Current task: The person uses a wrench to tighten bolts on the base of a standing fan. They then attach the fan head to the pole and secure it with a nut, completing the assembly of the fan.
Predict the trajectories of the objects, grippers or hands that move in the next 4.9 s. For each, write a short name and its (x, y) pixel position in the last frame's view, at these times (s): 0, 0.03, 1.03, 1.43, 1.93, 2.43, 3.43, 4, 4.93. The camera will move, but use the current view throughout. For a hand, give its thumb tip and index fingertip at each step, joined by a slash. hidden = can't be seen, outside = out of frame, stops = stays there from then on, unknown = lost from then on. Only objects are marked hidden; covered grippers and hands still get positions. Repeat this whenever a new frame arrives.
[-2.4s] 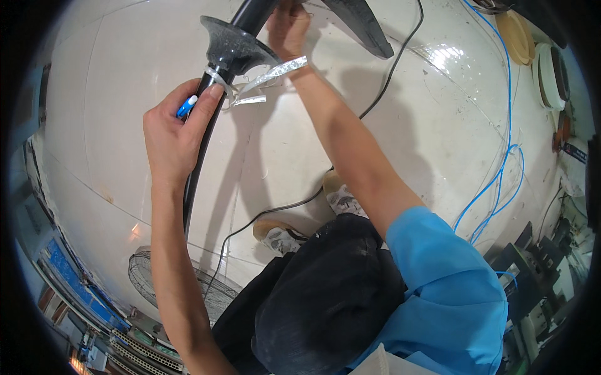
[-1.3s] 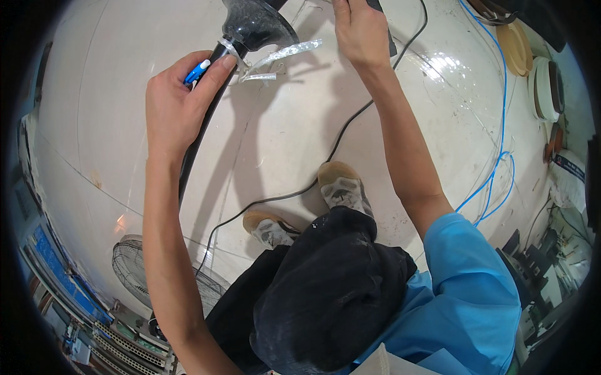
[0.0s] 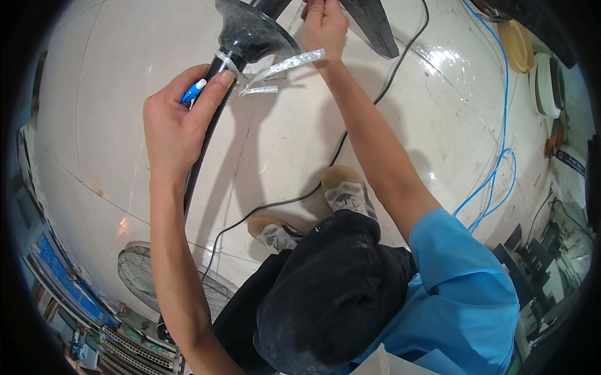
blue and white pen: (193, 92) (192, 91) (187, 91) (187, 91) (186, 97) (186, 96) (183, 101) (181, 102) (189, 90)
right hand: outside/(313, 4) outside/(307, 5) outside/(309, 2) outside/(306, 1) outside outside outside outside (324, 1)/(328, 4)

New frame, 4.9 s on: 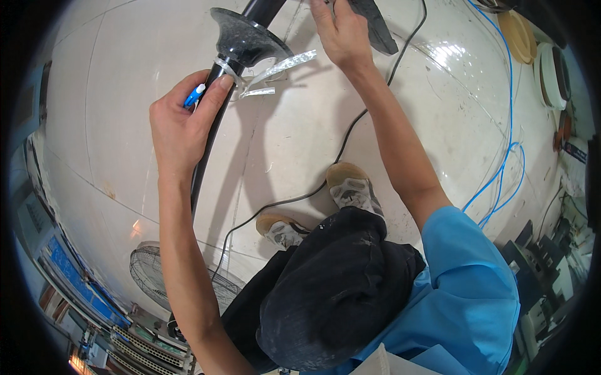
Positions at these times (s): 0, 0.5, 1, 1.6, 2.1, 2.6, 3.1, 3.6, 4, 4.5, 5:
right hand: (319, 4)/(324, 7) (322, 5)/(329, 5) (319, 3)/(328, 6) outside/(321, 5) (317, 2)/(323, 8) (306, 1)/(309, 8) (293, 0)/(289, 5) (313, 6)/(319, 15) (325, 2)/(335, 11) (311, 4)/(314, 14) (308, 4)/(312, 8)

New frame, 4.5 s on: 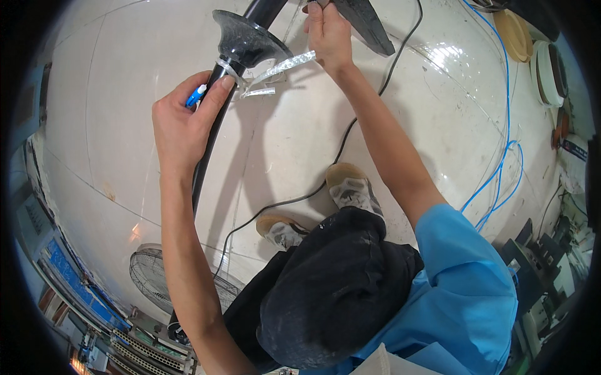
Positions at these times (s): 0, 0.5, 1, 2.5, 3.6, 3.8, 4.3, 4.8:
silver adjustable wrench: (322, 4) (321, 6) hidden hidden hidden hidden (307, 0) (322, 8)
blue and white pen: (195, 97) (194, 98) (194, 98) (191, 106) (187, 109) (187, 111) (188, 112) (195, 102)
right hand: (309, 7)/(312, 17) (306, 7)/(310, 11) (305, 7)/(307, 12) (299, 0)/(292, 3) (296, 1)/(289, 8) outside/(284, 8) outside/(276, 13) (309, 8)/(305, 17)

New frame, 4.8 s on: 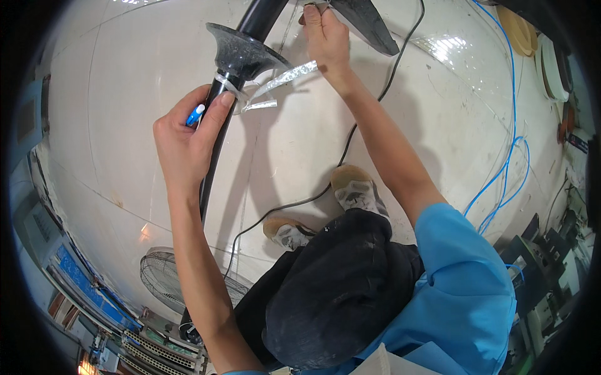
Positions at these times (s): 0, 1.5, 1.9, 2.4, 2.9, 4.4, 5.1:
right hand: (306, 9)/(303, 18) (320, 3)/(333, 17) (321, 6)/(332, 17) (328, 6)/(342, 15) (327, 7)/(340, 17) (295, 2)/(285, 12) (294, 1)/(288, 9)

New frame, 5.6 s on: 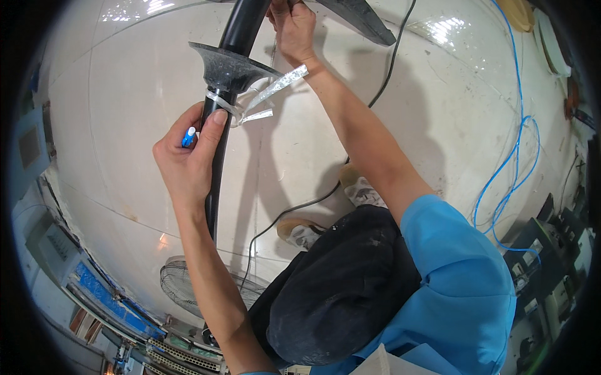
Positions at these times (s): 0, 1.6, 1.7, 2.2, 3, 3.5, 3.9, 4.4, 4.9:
black standing fan: (212, 210) (215, 217) (215, 214) (211, 248) (228, 284) (252, 259) (246, 263) (234, 256) (214, 274)
silver adjustable wrench: hidden (303, 39) (324, 47) outside (223, 276) (253, 223) (256, 212) (251, 193) (238, 187)
blue and white pen: (188, 139) (209, 134) (213, 123) (197, 152) (258, 315) (255, 321) (249, 330) (237, 349) outside
left hand: (220, 111)/(211, 106) (236, 118)/(226, 112) (238, 110)/(227, 107) (216, 136)/(204, 127) (241, 321)/(243, 315) (234, 330)/(238, 326) (227, 341)/(232, 336) (213, 359)/(216, 352) outside
right hand: (267, 1)/(265, 14) (283, 24)/(279, 42) (316, 31)/(310, 51) (242, 14)/outside (227, 277)/(213, 270) (253, 250)/(250, 242) (260, 246)/(251, 237) (250, 224)/(243, 220) (246, 223)/(235, 216)

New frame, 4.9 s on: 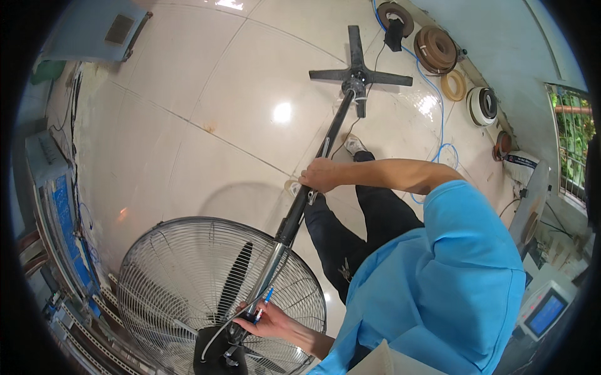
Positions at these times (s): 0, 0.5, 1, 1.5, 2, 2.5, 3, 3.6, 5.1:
black standing fan: (299, 205) (310, 229) (334, 264) (324, 269) (341, 240) (350, 236) (405, 318) (552, 135) (582, 139)
silver adjustable wrench: (319, 167) (334, 176) (349, 193) (336, 195) (327, 183) (347, 176) (428, 256) (548, 160) hidden
blue and white pen: (265, 302) (264, 302) (263, 304) (263, 309) (268, 312) (260, 335) (401, 340) (504, 253) (494, 308)
left hand: (234, 317)/(235, 309) (231, 321)/(230, 311) (224, 317)/(225, 305) (227, 324)/(227, 310) (236, 332)/(226, 314) (253, 330)/(232, 309) (438, 335)/(407, 310) (513, 252)/(510, 241) (521, 290)/(520, 276)
right hand: (315, 187)/(309, 182) (333, 184)/(328, 176) (350, 192)/(344, 185) (338, 193)/(333, 185) (332, 178)/(323, 172) (341, 178)/(334, 162) (404, 260)/(429, 243) (546, 165)/(552, 148) (557, 190)/(556, 193)

